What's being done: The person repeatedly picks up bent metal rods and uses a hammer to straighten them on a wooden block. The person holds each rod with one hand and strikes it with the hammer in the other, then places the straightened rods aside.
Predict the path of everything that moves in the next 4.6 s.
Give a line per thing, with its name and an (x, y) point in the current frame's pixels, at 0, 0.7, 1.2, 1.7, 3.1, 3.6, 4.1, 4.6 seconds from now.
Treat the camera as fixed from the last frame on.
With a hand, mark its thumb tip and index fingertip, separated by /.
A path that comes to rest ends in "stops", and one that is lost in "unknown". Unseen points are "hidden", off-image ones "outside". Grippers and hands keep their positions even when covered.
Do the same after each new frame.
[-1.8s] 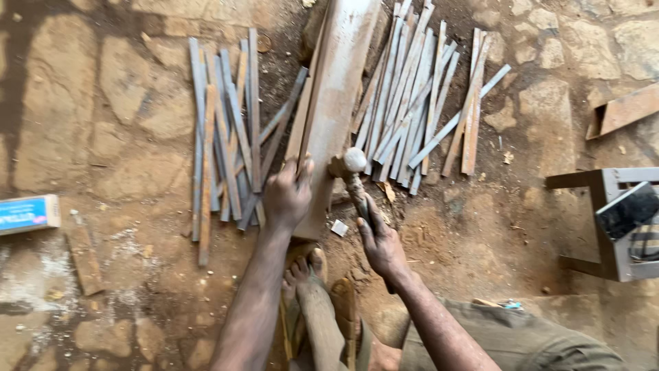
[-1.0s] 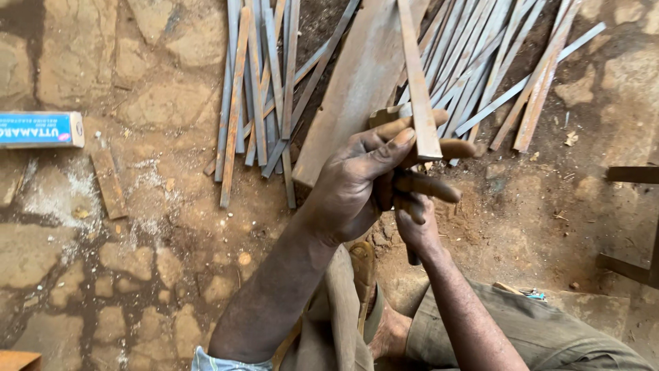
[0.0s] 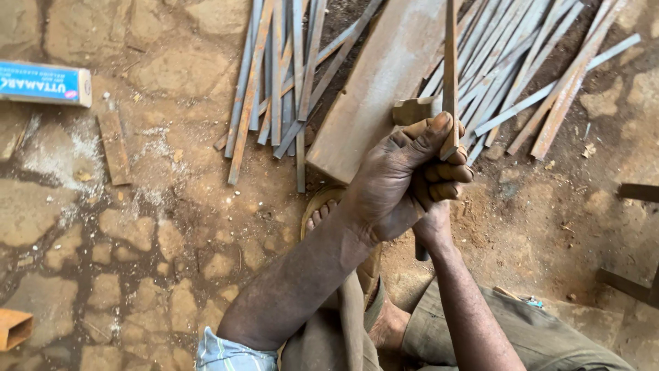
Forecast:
hammer: (420, 160) (447, 80) (435, 129) (446, 130) (462, 75) (415, 117) (415, 135) (417, 165)
rusty flat metal rod: (451, 72) (392, 67) (383, 52) (449, 62) (372, 126) (343, 176) (332, 194) (399, 100)
left hand: (425, 126)/(449, 142) (363, 139)/(357, 119) (334, 115)/(331, 118) (427, 120)/(447, 142) (323, 207)/(329, 218) (306, 248)/(308, 261) (287, 280)/(285, 286) (368, 183)/(380, 189)
right hand: (409, 186)/(415, 166) (439, 108)/(460, 73) (429, 154)/(447, 126) (420, 158)/(418, 143) (452, 112)/(474, 73) (415, 154)/(425, 128) (408, 159)/(430, 120) (417, 191)/(433, 164)

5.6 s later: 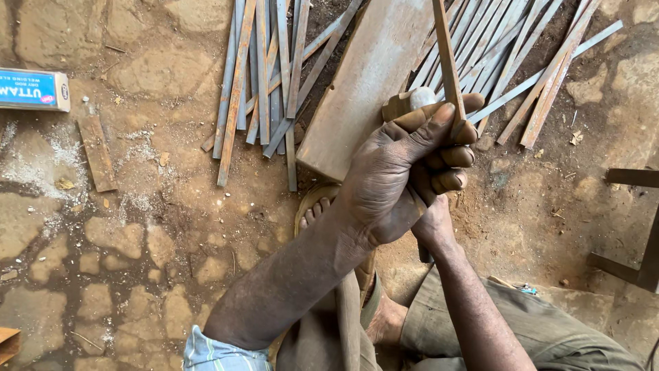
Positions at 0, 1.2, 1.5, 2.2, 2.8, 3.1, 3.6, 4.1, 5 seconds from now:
hammer: (420, 155) (407, 126) (421, 187) (413, 262) (413, 262) (413, 262) (413, 262) (414, 253) (458, 139)
rusty flat metal rod: (446, 52) (360, 113) (352, 133) (272, 58) stops
blue-grey flat metal rod: (544, 73) (544, 73) (544, 73) (544, 73) (571, 87) (556, 125) (398, 115) (413, 63) (365, 93)
left hand: (433, 114)/(468, 108) (315, 201)/(320, 220) (303, 226)/(316, 216) (276, 185)/(271, 172) (315, 223)/(311, 204) (333, 210)/(332, 194) (363, 216)/(388, 210) (399, 136)/(409, 150) (327, 184)/(334, 205)
right hand: (403, 185)/(403, 173) (403, 158)/(414, 120) (413, 215)/(426, 186) (494, 135)/(493, 137) (526, 114)/(521, 117) (553, 213)/(530, 204) (387, 202)/(373, 187) (414, 287)/(422, 268) (434, 184)/(424, 179)

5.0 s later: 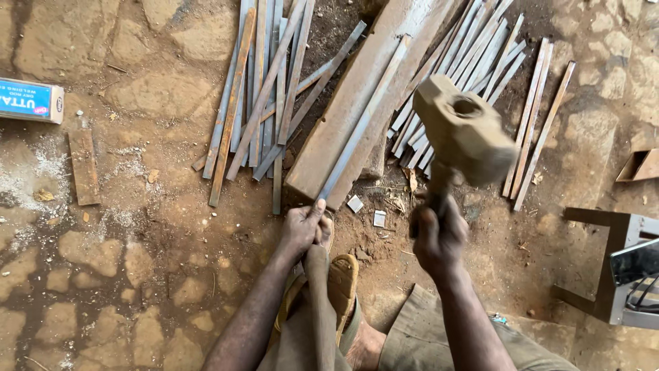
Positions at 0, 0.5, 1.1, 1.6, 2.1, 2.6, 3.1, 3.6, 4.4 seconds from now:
hammer: (446, 170) (436, 147) (402, 152) (403, 156) (417, 138) (397, 156) (429, 146) (436, 162) (399, 199)
blue-grey flat metal rod: (362, 122) (361, 141) (344, 162) (336, 176) (328, 194) (321, 203) (328, 200) (328, 201) (427, 99)
left hand: (321, 204)/(326, 224) (315, 219)/(315, 242) (298, 240)/(292, 263) (294, 256)/(285, 280) (283, 276)/(275, 306) (275, 285)/(275, 308) (273, 292)/(267, 286) (274, 283)/(277, 304) (409, 159)/(424, 167)
right hand: (426, 210)/(417, 204) (415, 181)/(413, 188) (405, 192)/(406, 201) (398, 191)/(401, 197) (411, 178)/(405, 194) (401, 187)/(396, 203) (421, 190)/(412, 204) (427, 205)/(417, 217) (400, 222)/(396, 227)

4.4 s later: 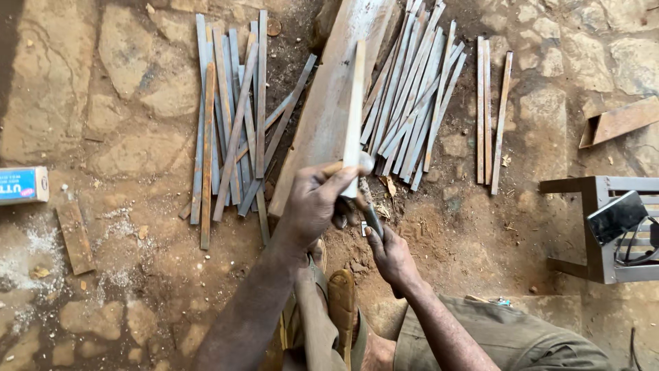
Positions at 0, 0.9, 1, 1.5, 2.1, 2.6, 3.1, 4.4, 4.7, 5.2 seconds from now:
hammer: (370, 211) (372, 213) (372, 212) (372, 142) (360, 108) (400, 131) (355, 131) (371, 214) (370, 217) (367, 206)
blue-grey flat metal rod: (354, 118) (345, 108) (347, 107) (326, 103) (321, 122) (314, 155) (304, 180) (335, 114) (336, 119) (332, 119)
left hand: (347, 172)/(363, 175) (346, 157)/(373, 150) (346, 156)/(371, 149) (311, 173)/(307, 157) (307, 201)/(304, 193) (288, 242)/(277, 236) (279, 267)/(290, 280) (315, 156)/(356, 194) (321, 153)/(355, 187) (326, 157)/(365, 162)
right hand: (371, 232)/(372, 238) (368, 233)/(371, 239) (367, 233)/(370, 237) (375, 181)/(377, 158) (364, 149)/(368, 124) (391, 183)/(388, 171) (356, 161)/(357, 172) (359, 215)/(362, 219) (358, 215)/(359, 217) (354, 221)/(353, 210)

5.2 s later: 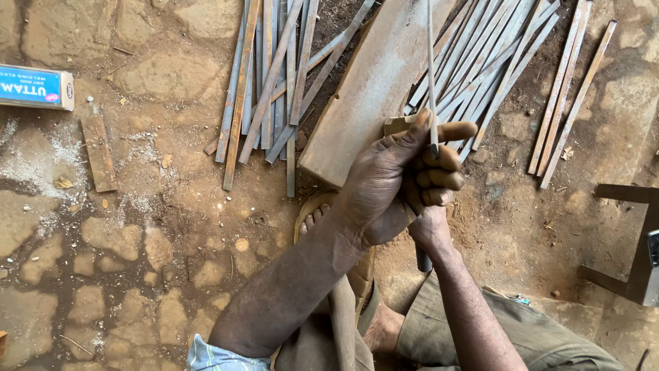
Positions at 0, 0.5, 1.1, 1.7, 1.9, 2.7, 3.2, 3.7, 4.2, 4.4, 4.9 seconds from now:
hammer: (417, 180) (421, 177) (407, 122) (419, 121) (411, 145) (418, 175) (411, 170) (415, 175) (406, 128) (394, 114) (401, 160)
blue-grey flat metal rod: (431, 72) (395, 100) (348, 151) (344, 167) (340, 155) (439, 77) (418, 81) (398, 91) (333, 143) (322, 158) (257, 172)
left hand: (410, 119)/(457, 135) (372, 146)/(401, 151) (308, 220)/(311, 254) (306, 244)/(298, 260) (307, 231)/(306, 237) (424, 138)/(450, 127) (408, 139)/(437, 125) (375, 173)/(392, 169) (287, 240)/(295, 254) (282, 245)/(289, 258) (191, 247)/(190, 244)
right hand: (399, 193)/(399, 180) (413, 194)/(409, 202) (410, 152)/(408, 149) (416, 141)/(415, 148) (408, 166)/(412, 178) (405, 191)/(401, 196) (396, 198)/(402, 176) (408, 190)/(404, 192) (399, 152)/(396, 143) (387, 141)/(390, 151) (400, 183)/(400, 187)

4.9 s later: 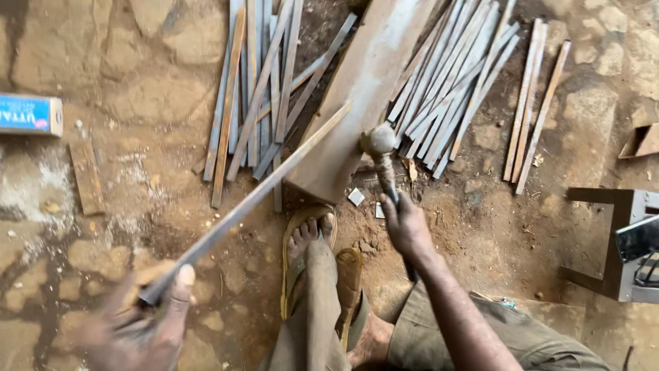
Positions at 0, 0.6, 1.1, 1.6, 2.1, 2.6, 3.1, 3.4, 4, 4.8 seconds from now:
hammer: (387, 180) (386, 195) (396, 208) (386, 197) (397, 183) (391, 121) (384, 137) (387, 140) (378, 141) (393, 148)
blue-grey flat metal rod: (250, 201) (382, 67) (415, 111) (401, 99) (361, 108) (344, 134) (315, 175) (318, 195) (310, 213) (311, 209)
left hand: (189, 277)/(188, 274) (353, 151)/(351, 133) (397, 148)/(419, 150) (392, 152)/(415, 131) (332, 182)/(344, 182) (307, 207)/(309, 227) (279, 246)/(283, 262) (275, 273)/(278, 285) (272, 294)/(274, 309) (261, 312)/(258, 293)
right hand: (387, 202)/(387, 205) (380, 208)/(384, 209) (384, 217)/(385, 210) (374, 210)/(377, 196) (393, 204)/(391, 213) (389, 142)/(389, 152) (383, 163)/(383, 170) (387, 172)/(386, 176) (379, 168)/(379, 178) (388, 166)/(391, 147)

